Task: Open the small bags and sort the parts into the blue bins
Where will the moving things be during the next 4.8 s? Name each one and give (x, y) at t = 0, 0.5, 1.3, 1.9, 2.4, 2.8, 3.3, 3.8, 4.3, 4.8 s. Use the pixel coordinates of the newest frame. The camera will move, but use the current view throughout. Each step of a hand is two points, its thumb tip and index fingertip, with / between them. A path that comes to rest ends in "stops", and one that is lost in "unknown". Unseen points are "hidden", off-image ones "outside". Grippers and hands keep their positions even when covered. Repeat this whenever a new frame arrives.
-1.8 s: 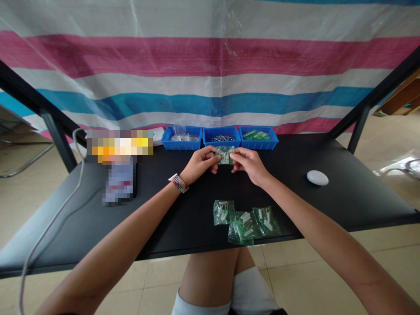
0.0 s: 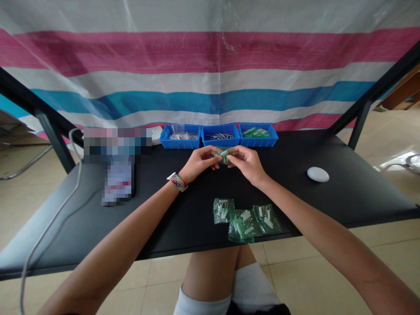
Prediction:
small green bag of parts: (224, 155) (222, 158) (260, 133) stops
small green bag of parts: (224, 210) (224, 210) (224, 210) (224, 210) (224, 210) (226, 211) (224, 158) (224, 152) stops
left hand: (225, 159)/(221, 157) (226, 161)/(220, 160) (222, 161)/(223, 160) (222, 161)/(223, 161) (219, 158)/(221, 159) (218, 157)/(220, 157) (224, 158)/(219, 160) (223, 157)/(217, 155) (221, 153)/(215, 153) (218, 152)/(216, 151)
right hand: (225, 157)/(226, 155) (223, 159)/(227, 158) (267, 138)/(261, 133) (262, 139)/(267, 133) (224, 181)/(227, 183) (222, 202)/(222, 202) (228, 152)/(234, 154) (225, 155)/(230, 155) (228, 153)/(230, 155) (230, 150)/(228, 150)

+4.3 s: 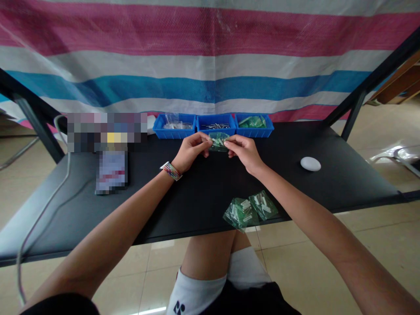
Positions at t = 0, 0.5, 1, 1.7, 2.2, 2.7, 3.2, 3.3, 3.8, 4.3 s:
small green bag of parts: (219, 142) (217, 140) (219, 141) (218, 141) (218, 142) (224, 137) (251, 121) stops
right hand: (222, 142)/(224, 144) (225, 139)/(223, 139) (223, 142)/(229, 131) (223, 141)/(225, 144) (223, 139)/(226, 143) (227, 136)/(229, 136) (260, 123)/(252, 120) (257, 126)/(248, 122) (246, 131)/(239, 126) (248, 133)/(242, 128)

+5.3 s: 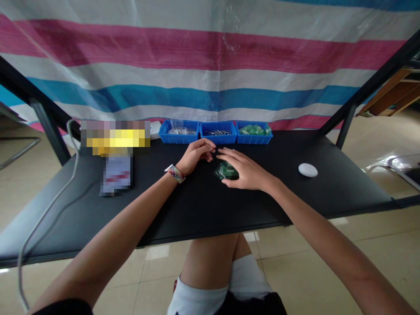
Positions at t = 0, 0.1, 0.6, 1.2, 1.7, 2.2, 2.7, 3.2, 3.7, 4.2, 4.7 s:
small green bag of parts: (233, 170) (237, 167) (247, 158) (229, 145) (227, 143) (220, 147) stops
left hand: (214, 148)/(215, 147) (214, 148)/(215, 147) (215, 150)/(215, 149) (224, 160)/(228, 156) (226, 164)/(227, 166) (217, 143)/(212, 150) (219, 148)/(213, 150) (218, 147)/(211, 150) (218, 146)/(211, 150) (216, 144)/(214, 148) (215, 144)/(212, 149)
right hand: (222, 181)/(214, 157) (232, 175)/(222, 154) (252, 158)/(246, 157) (230, 140)/(230, 141) (231, 140)/(231, 141) (223, 143)/(226, 147) (221, 148)/(224, 149) (223, 147)/(224, 148) (223, 147)/(225, 147) (225, 144)/(227, 145) (226, 143)/(225, 143)

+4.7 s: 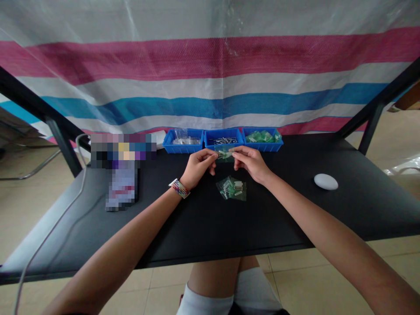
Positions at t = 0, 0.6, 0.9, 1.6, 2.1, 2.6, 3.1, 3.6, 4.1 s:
left hand: (220, 155)/(217, 159) (221, 158)/(217, 144) (221, 158)/(218, 155) (220, 156)/(215, 156) (219, 156)/(217, 154) (218, 155)/(218, 154) (221, 160)/(215, 154) (221, 159)/(216, 157) (218, 157)/(214, 153)

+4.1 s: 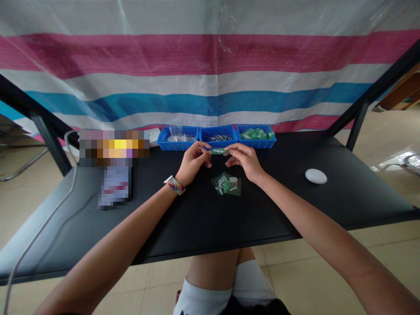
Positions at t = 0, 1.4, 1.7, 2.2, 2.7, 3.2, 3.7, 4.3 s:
small green bag of parts: (218, 151) (249, 133) (253, 134) (253, 134) (253, 134) hidden hidden hidden
small green bag of parts: (222, 184) (222, 184) (222, 184) (222, 184) (222, 160) (221, 157) stops
left hand: (213, 153)/(210, 150) (212, 154)/(213, 155) (213, 154)/(214, 156) (213, 155)/(214, 156) (214, 152)/(216, 156) (218, 155)/(215, 157) (219, 153)/(216, 157) (219, 155)/(212, 160)
right hand: (228, 150)/(226, 151) (245, 135)/(242, 131) (243, 140)/(238, 134) (222, 185)/(220, 181) (225, 156)/(232, 156) (225, 157)/(229, 156) stops

